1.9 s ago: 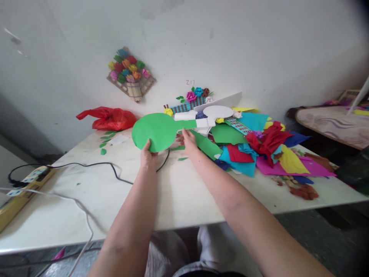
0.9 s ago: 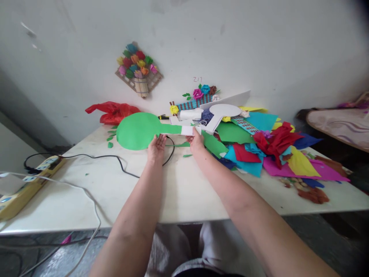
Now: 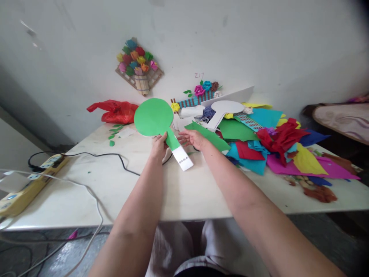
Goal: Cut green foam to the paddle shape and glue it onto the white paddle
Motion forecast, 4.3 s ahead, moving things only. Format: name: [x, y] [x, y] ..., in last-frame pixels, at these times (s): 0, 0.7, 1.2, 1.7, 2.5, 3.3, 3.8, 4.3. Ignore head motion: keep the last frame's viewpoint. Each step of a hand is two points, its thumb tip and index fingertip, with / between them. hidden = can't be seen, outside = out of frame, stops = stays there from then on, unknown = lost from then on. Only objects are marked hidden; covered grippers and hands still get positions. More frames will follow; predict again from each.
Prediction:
white paddle with green foam face: [156, 120] [161, 121] [165, 121] [164, 121] [152, 119] [156, 120] [152, 115] [144, 119]
left hand: [168, 132]/[168, 134] [172, 132]/[172, 135] [176, 134]/[172, 135] [173, 134]/[171, 134] [157, 133]/[158, 137] [157, 132]/[157, 136] [154, 127]/[158, 133] [153, 130]/[152, 135]
right hand: [182, 129]/[179, 135] [175, 136]/[174, 133] [177, 135]/[177, 131] [186, 128]/[188, 134] [188, 134]/[186, 136] [179, 142]/[177, 141] unknown

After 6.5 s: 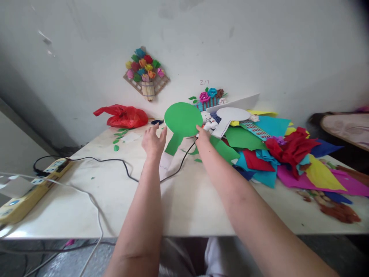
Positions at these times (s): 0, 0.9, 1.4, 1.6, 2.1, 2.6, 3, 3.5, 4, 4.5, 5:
white paddle with green foam face: [182, 122] [169, 127] [166, 126] [167, 127] [161, 127] [166, 128] [166, 130] [165, 129] [166, 117] [166, 117] [163, 119]
white hot glue gun: [208, 125] [199, 129] [197, 132] [198, 132] [195, 133] [196, 131] [195, 131] [196, 133] [196, 131] [196, 132] [193, 133]
left hand: [167, 129]/[162, 127] [157, 136]/[157, 141] [168, 135]/[166, 134] [164, 137]/[163, 136] [169, 138]/[163, 136] [170, 140]/[165, 136] [163, 137]/[161, 136] [151, 137]/[156, 137] [164, 131]/[162, 129] [177, 139]/[170, 132] [174, 138]/[168, 134]
right hand: [196, 126]/[201, 125] [187, 129]/[190, 129] [183, 134]/[188, 132] [185, 133]/[189, 131] [181, 134]/[186, 132] [183, 133]/[189, 131] [183, 134]/[189, 131] [184, 134]/[188, 131] [182, 131]/[187, 129] [183, 131]/[187, 129] [178, 134]/[184, 130]

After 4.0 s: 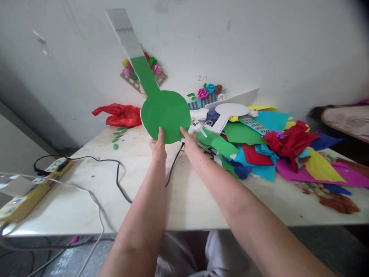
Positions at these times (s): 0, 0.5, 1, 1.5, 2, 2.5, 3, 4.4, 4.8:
white paddle with green foam face: [164, 114] [164, 114] [161, 116] [161, 119] [162, 121] [161, 123] [154, 126] [168, 119] [171, 118]
white hot glue gun: [194, 128] [195, 129] [192, 130] [191, 130] [193, 129] [192, 129] [186, 127] [190, 124] [196, 124]
left hand: [162, 128]/[160, 126] [175, 136]/[168, 129] [172, 135]/[166, 131] [171, 135]/[165, 132] [169, 135]/[163, 132] [165, 133]/[159, 131] [154, 133]/[153, 134] [168, 139]/[166, 126] [170, 136]/[152, 127]

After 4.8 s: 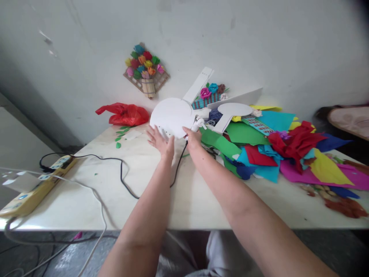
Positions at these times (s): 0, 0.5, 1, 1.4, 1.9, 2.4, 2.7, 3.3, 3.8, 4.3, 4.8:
white paddle with green foam face: [174, 117] [169, 121] [156, 119] [162, 121] [166, 118] [162, 121] stops
white hot glue gun: [198, 124] [199, 124] [198, 124] [187, 127] [184, 128] [185, 128] [179, 131] stops
left hand: [172, 135]/[154, 126] [161, 132]/[160, 135] [163, 137]/[160, 135] [165, 137]/[160, 137] [167, 136]/[166, 136] [158, 134]/[157, 139] stops
right hand: [183, 127]/[188, 125] [189, 123]/[192, 123] [191, 129]/[193, 125] [182, 134]/[184, 136] [179, 136]/[181, 135] [179, 135]/[182, 137] [176, 139]/[178, 140] stops

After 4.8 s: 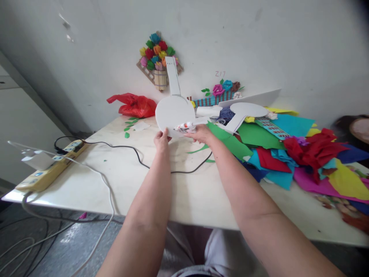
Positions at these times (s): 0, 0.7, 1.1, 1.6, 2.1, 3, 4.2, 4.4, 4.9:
white paddle with green foam face: [175, 114] [176, 113] [176, 114] [178, 117] [180, 128] [181, 135] [181, 135] [181, 134] [179, 129]
left hand: [168, 126]/[167, 132] [169, 126]/[168, 132] [169, 127]/[168, 132] [171, 127]/[169, 133] [174, 134]/[171, 135] [166, 139]/[162, 136] [162, 138]/[160, 137] [162, 139]/[159, 137] unknown
right hand: [184, 135]/[188, 135] [183, 135]/[187, 135] [183, 136]/[186, 134] [184, 136]/[188, 137] [185, 141]/[190, 140] [182, 141]/[190, 141] [179, 139]/[189, 139] [179, 140]/[190, 140] [185, 139]/[193, 142]

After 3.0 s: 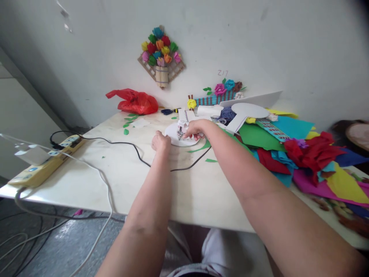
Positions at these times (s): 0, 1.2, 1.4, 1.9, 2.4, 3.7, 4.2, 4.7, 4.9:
white paddle with green foam face: [181, 133] [181, 133] [181, 133] [179, 127] [177, 121] [192, 111] [192, 113] [175, 112] [176, 117]
white hot glue gun: [183, 126] [182, 126] [183, 126] [192, 130] [198, 122] [215, 125] [214, 122] [205, 117] [197, 121]
right hand: [182, 140]/[190, 140] [179, 138]/[190, 138] [180, 138]/[191, 139] [186, 137]/[194, 141] [194, 130]/[197, 134] [201, 125]/[206, 127] [198, 123]/[204, 125] [196, 119]/[197, 121] [190, 129]/[194, 129]

